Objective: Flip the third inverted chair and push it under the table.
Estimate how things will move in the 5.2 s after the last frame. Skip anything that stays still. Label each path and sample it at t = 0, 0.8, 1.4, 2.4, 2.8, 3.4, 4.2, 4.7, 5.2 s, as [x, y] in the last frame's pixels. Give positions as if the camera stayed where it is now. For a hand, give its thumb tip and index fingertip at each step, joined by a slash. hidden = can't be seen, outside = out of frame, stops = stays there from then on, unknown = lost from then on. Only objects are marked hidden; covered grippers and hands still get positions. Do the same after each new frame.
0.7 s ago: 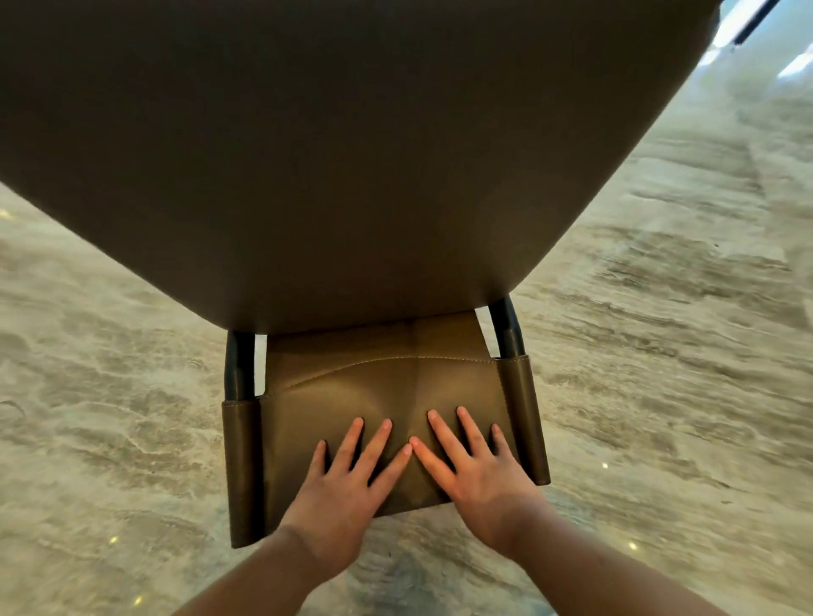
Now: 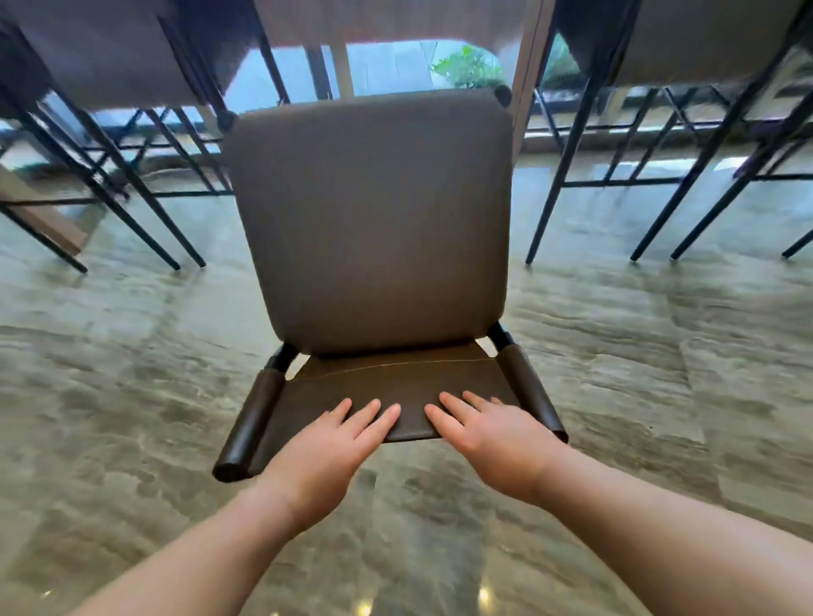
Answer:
brown leather bar chair: [381, 311] [375, 145] [369, 100] [370, 86] [370, 87] [361, 75] [382, 74] [383, 39] [387, 52]
brown leather bar chair: [127, 64] [127, 64] [127, 64] [127, 64] [127, 64] [127, 64] [127, 64] [127, 64] [144, 50]
left hand: [336, 452]/[392, 404] [318, 74]/[343, 2] outside outside outside outside outside outside outside
right hand: [470, 439]/[427, 399] [407, 70]/[396, 19] outside outside outside outside outside outside outside

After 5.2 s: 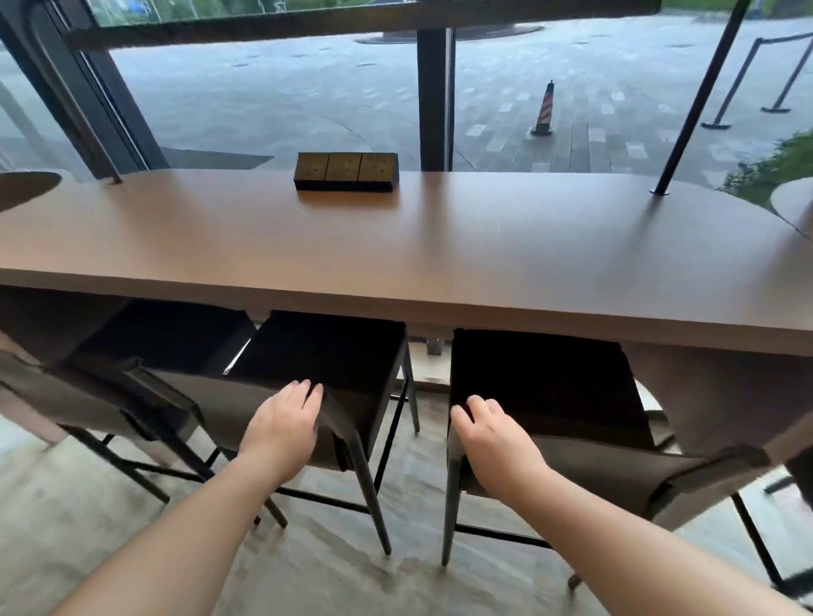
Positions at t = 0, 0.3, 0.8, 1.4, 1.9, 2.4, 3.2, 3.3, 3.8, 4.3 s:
brown leather bar chair: [553, 432] [555, 434] [559, 434] [553, 430] [533, 427] stops
brown leather bar chair: [299, 394] [291, 388] [295, 382] [290, 381] [288, 377] [288, 377] [260, 381] stops
left hand: [312, 431]/[312, 388] [321, 416]/[327, 383] [346, 390]/[350, 365] [344, 396]/[347, 370] [275, 402]/[264, 340] [73, 400]/[56, 351] [60, 394]/[76, 363] [60, 392]/[74, 366] [85, 366]/[96, 345] [84, 367]/[96, 348]
right hand: [492, 446]/[465, 417] [476, 432]/[461, 399] [463, 429]/[464, 405] [451, 418]/[448, 391] [301, 431]/[319, 369] [142, 427]/[158, 365] [150, 388]/[145, 353] [150, 387]/[145, 355] [152, 381]/[148, 363] [149, 374]/[143, 356]

